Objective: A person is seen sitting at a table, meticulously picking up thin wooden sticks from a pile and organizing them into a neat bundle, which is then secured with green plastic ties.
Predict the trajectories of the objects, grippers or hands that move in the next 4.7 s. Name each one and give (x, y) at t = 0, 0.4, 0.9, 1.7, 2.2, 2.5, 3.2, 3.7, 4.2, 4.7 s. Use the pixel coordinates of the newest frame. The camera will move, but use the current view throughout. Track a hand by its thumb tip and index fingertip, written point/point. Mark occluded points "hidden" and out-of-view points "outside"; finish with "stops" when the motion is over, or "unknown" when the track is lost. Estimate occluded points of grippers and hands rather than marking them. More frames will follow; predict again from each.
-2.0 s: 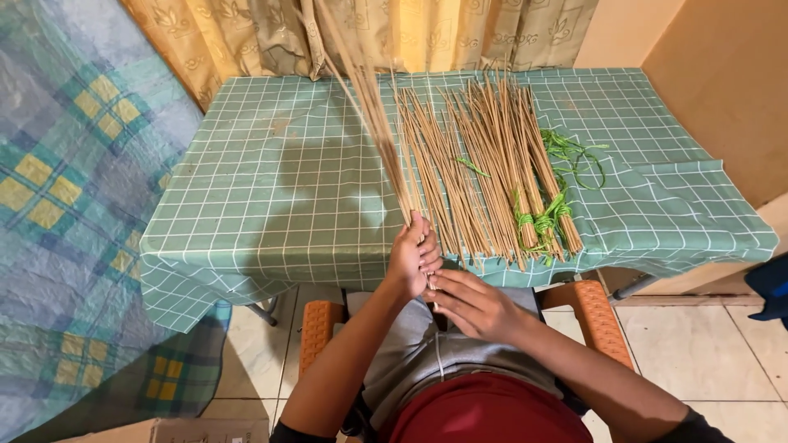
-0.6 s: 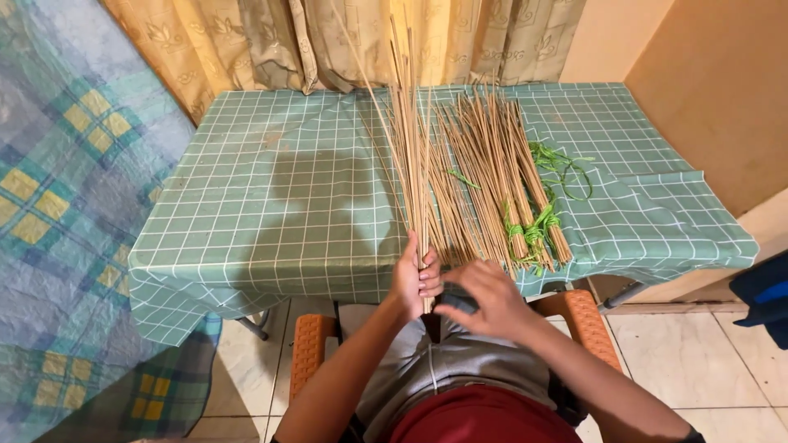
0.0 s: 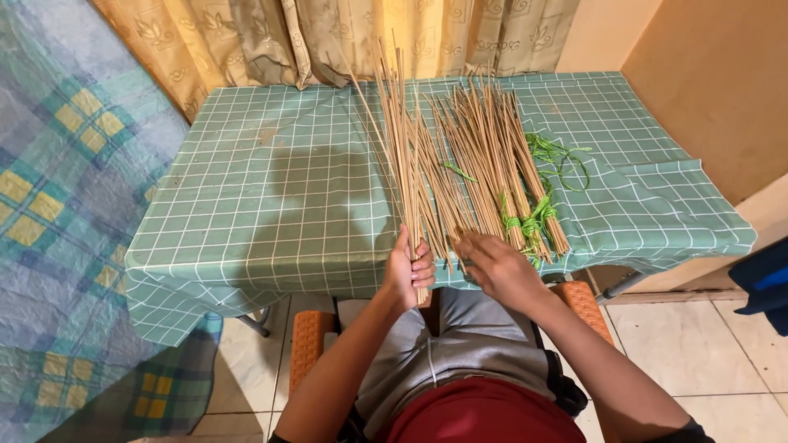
left hand: (400, 225)/(419, 255) (402, 225)/(420, 256) (401, 220)/(429, 242) (393, 224)/(420, 254) (395, 222)/(420, 249) (385, 218)/(407, 245) (399, 221)/(426, 247) (421, 223)/(424, 252) (426, 233)/(425, 258) (419, 231)/(414, 266)
right hand: (466, 267)/(459, 250) (474, 257)/(464, 250) (472, 275)/(465, 269) (418, 333)/(415, 319) (427, 314)/(437, 291) (438, 277)/(425, 268) (454, 288)/(446, 286) (424, 313)/(423, 300) (439, 299)/(440, 283) (459, 284)/(449, 257)

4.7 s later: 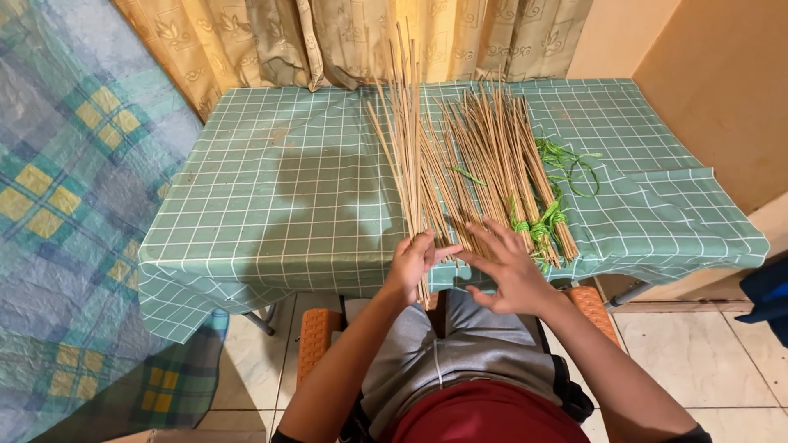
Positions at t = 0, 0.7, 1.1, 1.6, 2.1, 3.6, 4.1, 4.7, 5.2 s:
bundle of thin wooden sticks: (410, 178) (406, 176) (403, 176) (403, 176) (407, 173) (410, 171) (403, 171) (395, 169) (388, 166)
left hand: (428, 232)/(422, 266) (430, 225)/(444, 224) (419, 220)/(439, 235) (417, 219)/(437, 237) (427, 227)/(424, 253) (437, 231)/(453, 228) (405, 218)/(442, 237) (434, 225)/(439, 241) (427, 223)/(431, 239)
right hand: (467, 285)/(458, 258) (465, 282)/(455, 258) (456, 279)/(455, 256) (453, 284)/(447, 252) (479, 249)/(471, 246) (491, 277)/(482, 271) (441, 275)/(436, 270) (435, 299)/(420, 290) (447, 290)/(439, 282)

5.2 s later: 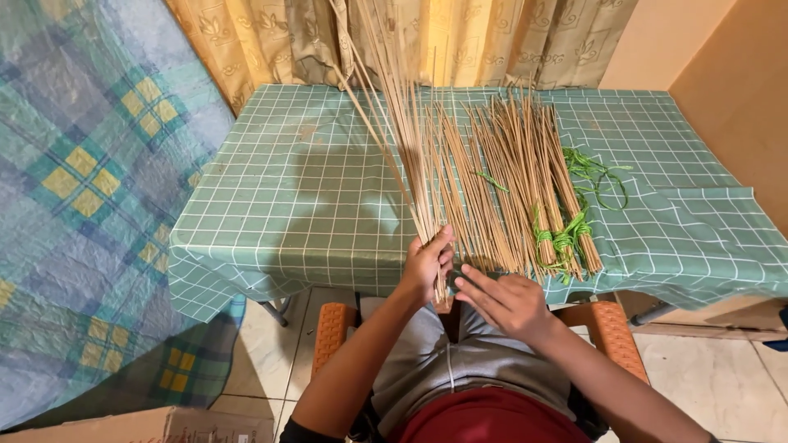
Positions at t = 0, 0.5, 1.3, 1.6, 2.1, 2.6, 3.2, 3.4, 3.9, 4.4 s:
bundle of thin wooden sticks: (414, 166) (411, 170) (412, 171) (412, 168) (476, 171) (487, 178) (475, 180) (435, 180) (434, 177) (427, 176)
left hand: (449, 226)/(451, 242) (444, 225)/(451, 241) (441, 222)/(436, 251) (444, 226)/(433, 252) (476, 264)/(452, 278) (473, 240)/(464, 276) (458, 229)/(462, 272) (433, 220)/(447, 260) (421, 223)/(446, 259) (418, 221)/(439, 257)
right hand: (466, 294)/(459, 284) (473, 287)/(467, 275) (469, 295)/(470, 258) (478, 291)/(474, 268) (493, 200)/(488, 199) (491, 201)/(510, 182) (482, 206)/(494, 183) (438, 332)/(447, 273) (466, 305)/(471, 274) (498, 268)/(493, 265)

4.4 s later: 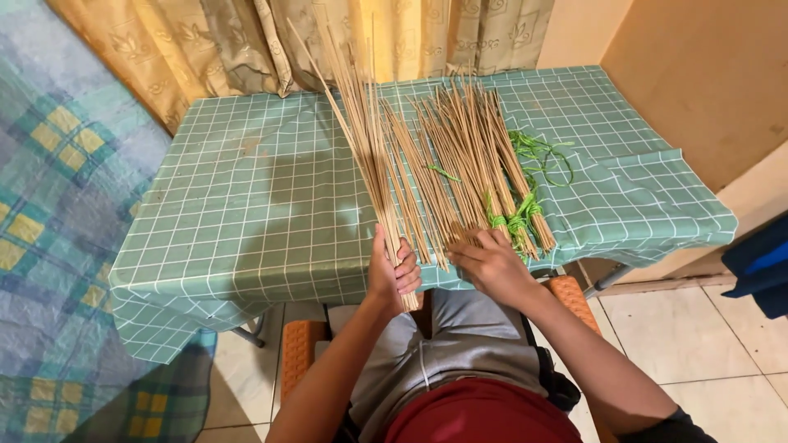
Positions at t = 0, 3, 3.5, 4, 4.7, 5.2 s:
bundle of thin wooden sticks: (376, 178) (349, 178) (349, 178) (370, 181) (379, 184) (388, 179)
left hand: (373, 225)/(399, 258) (388, 221)/(386, 238) (390, 222)/(389, 241) (395, 224)/(402, 246) (402, 221)/(411, 237) (425, 232)/(424, 243)

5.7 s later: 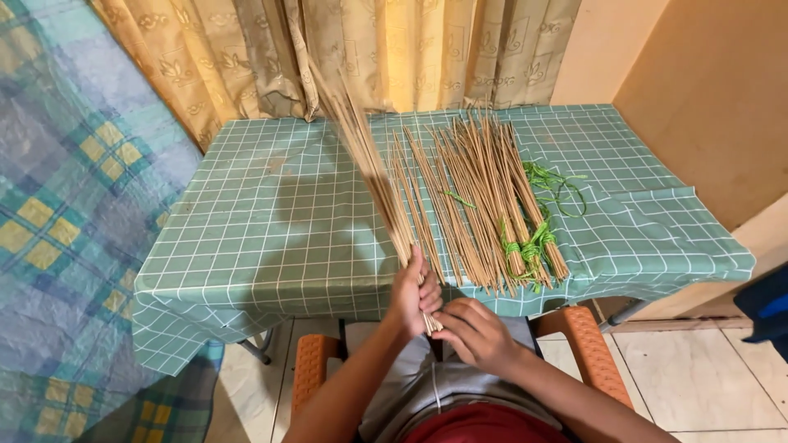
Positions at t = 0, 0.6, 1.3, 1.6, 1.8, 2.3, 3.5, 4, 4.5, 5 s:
bundle of thin wooden sticks: (385, 203) (386, 207) (392, 215) (389, 209) (373, 205) (370, 186) (332, 261) (324, 265) (365, 257) (357, 258)
left hand: (415, 248)/(427, 275) (391, 245)/(414, 272) (422, 249)/(427, 263) (418, 246)/(423, 260) (396, 238)/(409, 265) (421, 250)/(417, 288) (435, 261)/(449, 284) (419, 256)/(439, 281) (434, 261)/(467, 285) (436, 267)/(458, 295)
right hand: (431, 337)/(435, 319) (468, 290)/(461, 286) (453, 329)/(458, 331) (437, 341)/(443, 340) (428, 341)/(429, 331) (438, 333)/(442, 323) (493, 295)/(483, 284) (541, 219)/(542, 204) (581, 207)/(578, 206) (662, 101)/(652, 106)

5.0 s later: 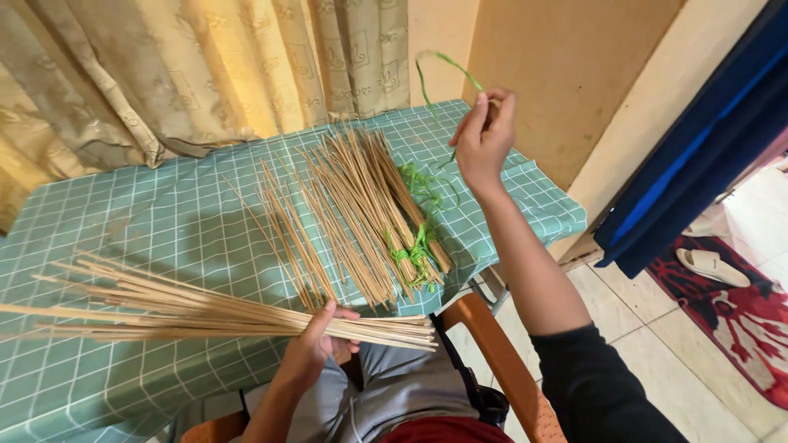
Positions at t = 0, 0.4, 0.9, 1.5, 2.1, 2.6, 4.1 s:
bundle of thin wooden sticks: (234, 319) (251, 331) (261, 316) (276, 311) (264, 322) (238, 334) (189, 334)
green plastic tie: (474, 84) (369, 240) (294, 286) (358, 286) (367, 285) (336, 284) (312, 308)
left hand: (327, 300)/(359, 320) (296, 299)/(326, 314) (298, 299)/(323, 318) (326, 311)/(349, 310) (307, 297)/(334, 306) (292, 294)/(325, 299) (278, 293)/(303, 300)
right hand: (480, 100)/(474, 105) (375, 237)/(374, 233) (350, 310)/(350, 320) (360, 263)/(344, 267) (367, 263)/(350, 265) (340, 308)/(363, 344) (349, 343)/(328, 344)

